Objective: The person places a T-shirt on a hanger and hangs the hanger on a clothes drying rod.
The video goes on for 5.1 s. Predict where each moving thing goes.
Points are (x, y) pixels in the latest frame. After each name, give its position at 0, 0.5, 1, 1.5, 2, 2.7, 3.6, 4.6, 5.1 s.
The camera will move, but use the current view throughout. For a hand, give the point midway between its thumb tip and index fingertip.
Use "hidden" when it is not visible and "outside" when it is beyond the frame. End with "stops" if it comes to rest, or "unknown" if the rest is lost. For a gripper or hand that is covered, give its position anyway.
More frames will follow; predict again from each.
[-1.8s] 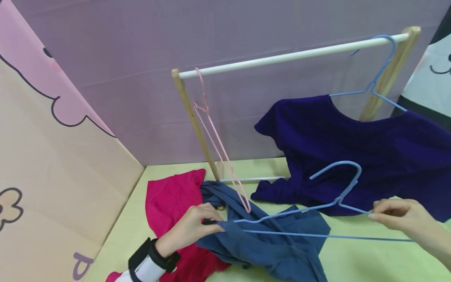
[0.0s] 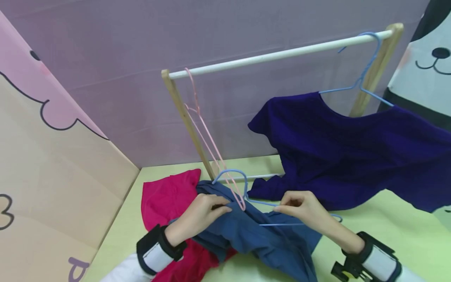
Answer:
slate blue T-shirt: (261, 233) (257, 232) (251, 231) (256, 233) (259, 230) (259, 227) (255, 226) (261, 226) (258, 224)
blue hanger: (248, 202) (246, 198) (251, 202) (243, 198) (230, 194) (238, 203) (244, 203) (260, 204) (266, 200)
left hand: (233, 209) (231, 205) (235, 207) (228, 205) (216, 203) (222, 211) (227, 210) (244, 210) (242, 207)
right hand: (278, 210) (279, 213) (259, 238) (282, 257) (317, 239) (324, 217) (309, 212) (298, 212) (306, 215)

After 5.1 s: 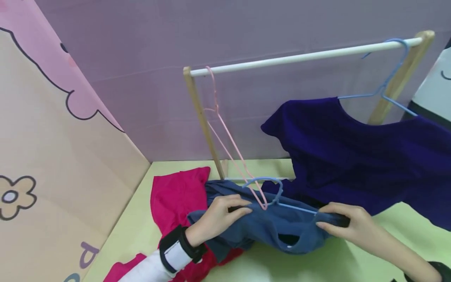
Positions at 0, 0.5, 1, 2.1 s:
slate blue T-shirt: (268, 226) (288, 223) (301, 227) (310, 219)
blue hanger: (277, 203) (295, 193) (312, 194) (316, 176)
left hand: (253, 208) (245, 204) (242, 204) (218, 203)
right hand: (318, 221) (353, 212) (371, 214) (370, 202)

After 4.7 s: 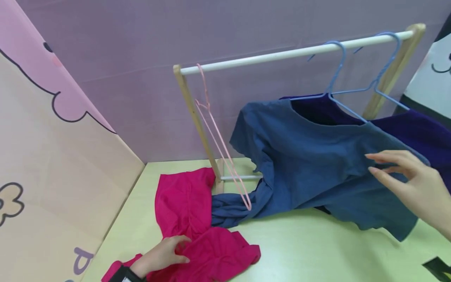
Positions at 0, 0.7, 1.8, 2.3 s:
magenta T-shirt: (195, 235) (196, 237) (227, 225) (230, 224)
left hand: (192, 251) (193, 243) (239, 183) (243, 184)
right hand: (369, 164) (341, 198) (280, 216) (269, 209)

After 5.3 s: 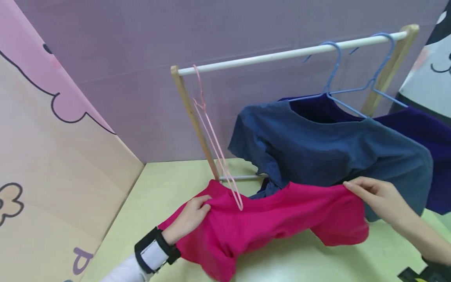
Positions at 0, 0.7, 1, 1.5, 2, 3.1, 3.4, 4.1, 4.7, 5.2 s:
magenta T-shirt: (261, 221) (255, 230) (253, 229) (250, 229) (249, 230) (253, 219) (251, 217) (248, 217) (248, 226) (247, 229)
pink hanger: (213, 139) (213, 139) (213, 139) (215, 140) (217, 131) (283, 123) (303, 150) (334, 185) (311, 194) (284, 199)
left hand: (215, 206) (225, 204) (226, 202) (226, 202) (226, 203) (215, 191) (211, 188) (207, 185) (214, 203) (225, 209)
right hand: (345, 186) (295, 184) (255, 161) (231, 169) (240, 148) (321, 149) (343, 174) (378, 200) (357, 206) (328, 208)

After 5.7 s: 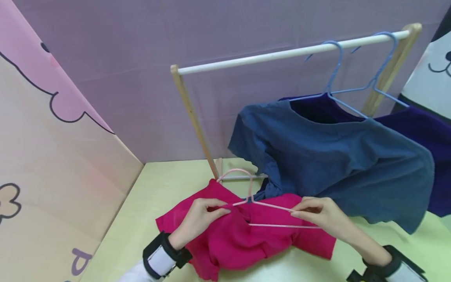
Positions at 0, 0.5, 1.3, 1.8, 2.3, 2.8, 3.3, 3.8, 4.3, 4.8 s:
pink hanger: (252, 206) (238, 206) (230, 206) (232, 210) (229, 209) (223, 210) (214, 208) (216, 207) (224, 208) (234, 210)
left hand: (231, 209) (234, 206) (226, 203) (227, 208) (225, 208) (219, 212) (208, 211) (211, 208) (220, 209) (232, 211)
right hand: (293, 214) (274, 218) (290, 195) (254, 215) (265, 222) (283, 223) (303, 220) (303, 221) (292, 227) (278, 229)

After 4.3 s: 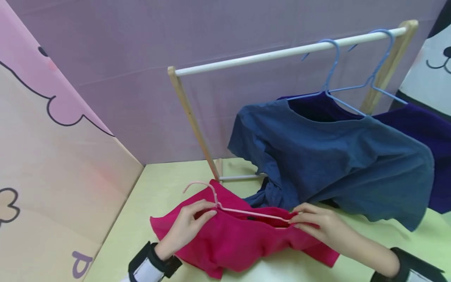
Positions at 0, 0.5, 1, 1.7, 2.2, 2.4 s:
magenta T-shirt: (245, 237) (246, 239) (256, 241) (263, 239) (274, 228) (279, 210)
pink hanger: (223, 208) (234, 210) (251, 203) (261, 200) (274, 175) (290, 148)
left hand: (220, 209) (232, 212) (231, 213) (225, 211) (210, 201) (204, 204)
right hand: (292, 226) (278, 228) (294, 218) (321, 225) (338, 207) (348, 188)

